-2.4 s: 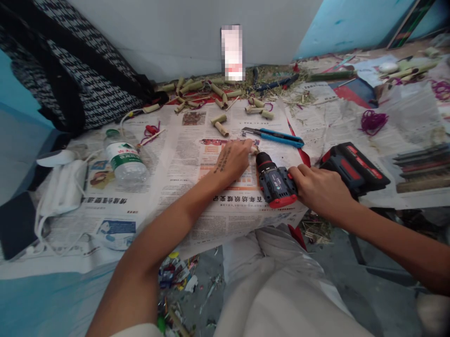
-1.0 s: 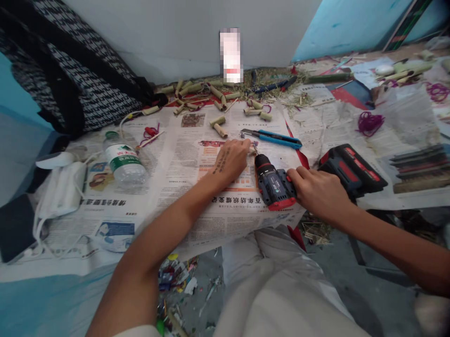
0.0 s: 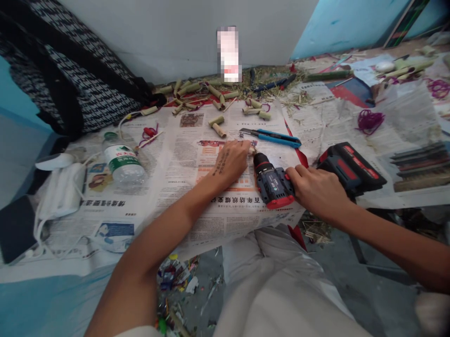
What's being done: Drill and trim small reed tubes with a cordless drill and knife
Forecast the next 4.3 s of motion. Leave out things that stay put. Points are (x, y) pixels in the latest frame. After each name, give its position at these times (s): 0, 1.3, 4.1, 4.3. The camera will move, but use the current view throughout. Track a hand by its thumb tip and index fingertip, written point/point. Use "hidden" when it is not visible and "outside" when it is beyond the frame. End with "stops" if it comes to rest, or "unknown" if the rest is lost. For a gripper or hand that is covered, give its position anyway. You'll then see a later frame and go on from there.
red and black cordless drill: (281, 183) (282, 183) (325, 177) (295, 185)
short pale reed tube: (251, 150) (253, 149) (237, 121) (240, 125)
left hand: (241, 151)/(248, 150) (245, 151)/(249, 151) (240, 122)/(245, 130) (241, 123)/(239, 139)
right hand: (298, 180)/(293, 180) (297, 180)/(293, 180) (326, 167)/(316, 151) (303, 168)/(291, 160)

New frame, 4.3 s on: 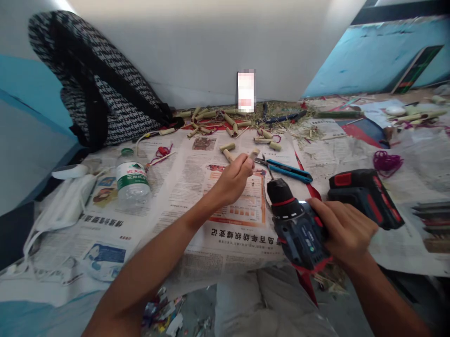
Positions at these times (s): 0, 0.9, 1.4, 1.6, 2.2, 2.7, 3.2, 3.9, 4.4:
red and black cordless drill: (309, 229) (295, 219) (295, 220) (296, 219) (295, 220) (296, 220) stops
left hand: (254, 156)/(250, 171) (252, 162)/(249, 172) (252, 163)/(250, 171) (257, 165)/(254, 175) (254, 156)/(250, 176) (253, 157)/(250, 175) (253, 160)/(250, 175) (252, 161)/(248, 174) (251, 164)/(249, 172)
right hand: (318, 210)/(305, 201) (306, 203)/(298, 198) (306, 204)/(298, 201) (306, 203)/(299, 200) (308, 204)/(299, 199) (308, 205)/(299, 199) (306, 205)/(298, 199) (307, 203)/(298, 198) (308, 202)/(298, 194)

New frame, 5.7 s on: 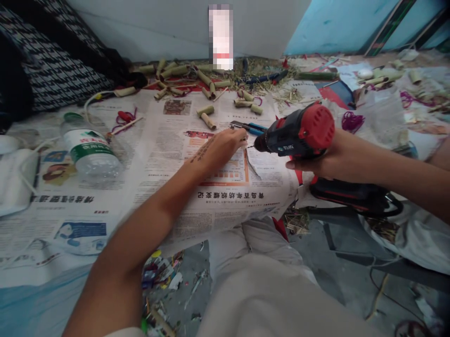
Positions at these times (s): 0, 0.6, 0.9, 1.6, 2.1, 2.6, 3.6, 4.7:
red and black cordless drill: (309, 140) (308, 138) (304, 141) (297, 143) (367, 97) (294, 88) (256, 118) (266, 115)
short pale reed tube: (243, 141) (242, 139) (242, 140) (235, 140) (242, 153) (218, 64) (211, 71) (206, 75)
left hand: (243, 142)/(244, 143) (241, 142)/(240, 145) (242, 143)/(241, 145) (234, 145)/(237, 145) (244, 151)/(238, 156) (223, 77)/(224, 84) (210, 68)/(217, 91) (207, 72)/(211, 90)
right hand: (287, 165)/(280, 151) (285, 166)/(283, 153) (283, 166)/(284, 158) (285, 164)/(292, 161) (331, 107)/(327, 97) (284, 90)/(268, 82) (261, 118)/(252, 109) (266, 119)/(257, 111)

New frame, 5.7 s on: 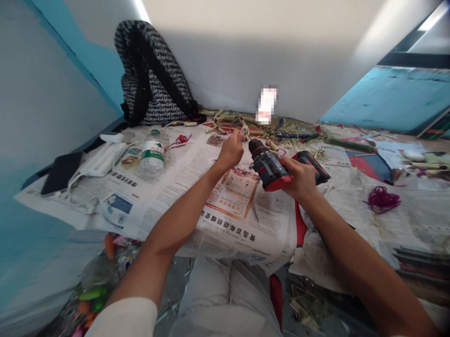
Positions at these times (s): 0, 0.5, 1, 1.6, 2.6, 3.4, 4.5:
red and black cordless drill: (278, 168) (282, 165) (279, 168) (278, 167) (274, 169) (271, 176) (275, 179)
short pale reed tube: (243, 133) (241, 134) (244, 133) (244, 134) (234, 129) (190, 97) (231, 127)
left hand: (243, 132)/(242, 141) (241, 132)/(241, 140) (242, 134)/(243, 142) (242, 134)/(244, 144) (232, 133)/(235, 141) (180, 106)/(196, 112) (232, 128)/(233, 132)
right hand: (277, 173)/(274, 163) (281, 170)/(279, 161) (280, 172)/(274, 161) (278, 171)/(275, 162) (274, 176)/(272, 166) (272, 185)/(262, 170) (312, 149)/(308, 147)

